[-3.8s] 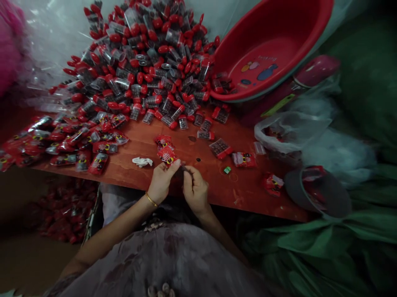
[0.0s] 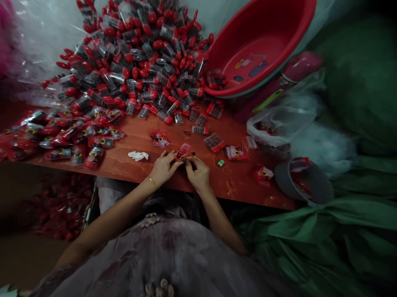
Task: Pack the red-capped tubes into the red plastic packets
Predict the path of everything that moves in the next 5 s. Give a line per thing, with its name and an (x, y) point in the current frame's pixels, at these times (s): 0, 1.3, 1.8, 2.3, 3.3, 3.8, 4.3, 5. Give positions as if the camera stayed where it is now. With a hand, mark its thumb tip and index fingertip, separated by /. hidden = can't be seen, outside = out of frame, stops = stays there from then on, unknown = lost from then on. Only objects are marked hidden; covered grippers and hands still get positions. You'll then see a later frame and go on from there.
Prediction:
right hand: (187, 162)/(184, 160) (186, 163)/(183, 163) (186, 164)/(181, 161) (178, 165)/(179, 165) (187, 161)/(183, 159) stops

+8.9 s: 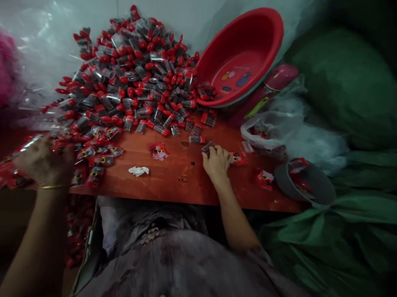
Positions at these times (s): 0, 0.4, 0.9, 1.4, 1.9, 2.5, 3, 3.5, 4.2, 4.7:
red-capped tube: (208, 148) (187, 158) (187, 160) (193, 154) (193, 154) (193, 154) (193, 154) (196, 154) (188, 178) (187, 175)
red plastic packet: hidden hidden hidden (160, 150) (170, 154) (179, 154) (172, 155) (169, 161) (171, 165) (174, 164)
stack of red plastic packets: (158, 151) (158, 151) (159, 150) (157, 147) (156, 148) (163, 141) (156, 148) stops
crumpled white tissue: (139, 171) (143, 171) (142, 167) (141, 162) stops
right hand: (203, 154)/(205, 149) (187, 161)/(185, 153) (184, 162)/(183, 155) (175, 154)/(170, 152) (178, 157)/(176, 167) (186, 151)/(184, 161) (180, 158)/(176, 164) (190, 154)/(201, 155) (186, 177)/(184, 177) (184, 175)/(183, 175)

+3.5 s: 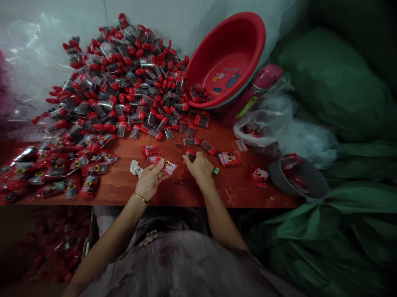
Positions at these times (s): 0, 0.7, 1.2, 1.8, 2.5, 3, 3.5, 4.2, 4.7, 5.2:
red-capped tube: (191, 156) (183, 181) (182, 178) (180, 170) (170, 169) hidden hidden hidden hidden hidden
red plastic packet: (164, 165) (166, 169) (169, 168) (168, 160) (156, 158) (105, 163) hidden hidden hidden hidden
red-capped tube: (191, 141) (191, 141) (191, 141) (191, 141) (191, 141) (191, 142) (184, 163) (184, 158) stops
red plastic packet: hidden hidden hidden hidden hidden hidden hidden (156, 155) (167, 154) (157, 162)
left hand: (166, 160)/(164, 164) (168, 165)/(167, 166) (174, 170)/(173, 169) (171, 165)/(173, 171) (169, 164)/(170, 168) (115, 162)/(122, 165) (154, 154)/(155, 148) (153, 154)/(157, 153) (160, 153)/(162, 158) (166, 170)/(167, 174)
right hand: (186, 156)/(196, 156) (181, 181)/(179, 180) (180, 179)/(179, 178) (179, 170)/(179, 168) (172, 174)/(172, 175) (170, 149)/(172, 146) (179, 164)/(179, 159) (169, 158)/(167, 157) (171, 156)/(167, 160) (170, 169)/(170, 156)

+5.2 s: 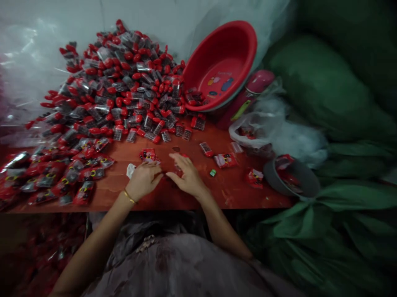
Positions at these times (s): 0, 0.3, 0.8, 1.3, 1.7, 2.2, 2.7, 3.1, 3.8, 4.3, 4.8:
red-capped tube: (182, 163) (182, 163) (182, 163) (184, 161) (187, 167) (183, 178) (176, 183) (175, 182) (173, 176) stops
red plastic packet: (154, 166) (159, 167) (166, 170) (163, 164) (159, 167) (163, 171) (163, 173) (162, 170) (162, 162) (157, 165) (160, 166)
left hand: (164, 174)/(165, 178) (165, 172)/(166, 171) (167, 171)/(165, 170) (161, 162)/(157, 167) (159, 164)/(156, 168) (162, 166)/(161, 170) (165, 168)/(163, 171) (171, 173)/(167, 171) (170, 166)/(170, 171) (171, 167)/(171, 165) (174, 168)/(177, 169)
right hand: (168, 173)/(167, 159) (169, 174)/(169, 177) (172, 169)/(167, 174) (177, 160)/(186, 163) (185, 170)/(186, 172) (190, 184)/(184, 173) (183, 190)/(176, 178) (178, 187)/(172, 176) (175, 180)/(172, 167) (176, 180)/(173, 176) (175, 183)/(171, 183)

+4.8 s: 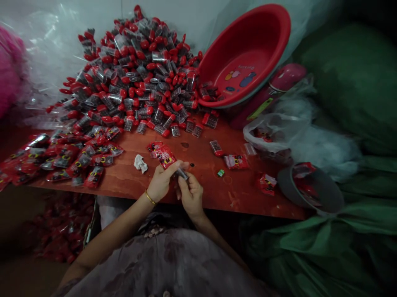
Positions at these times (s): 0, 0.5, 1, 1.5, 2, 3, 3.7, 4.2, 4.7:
red plastic packet: (167, 158) (174, 158) (168, 156) (167, 160) (164, 168) hidden hidden hidden hidden
left hand: (181, 162)/(184, 164) (181, 164)/(182, 171) (182, 160)/(182, 165) (173, 163)/(182, 167) (172, 171)/(175, 178) (144, 160)/(139, 153) (153, 155)/(150, 147) (159, 152)/(156, 147) (165, 149)/(166, 151)
right hand: (180, 177)/(177, 177) (181, 174)/(178, 176) (178, 176)/(176, 177) (177, 176)/(175, 180) (166, 178)/(173, 182) (175, 157)/(177, 149) (160, 154)/(156, 149) (164, 153)/(160, 151) (167, 154)/(165, 153)

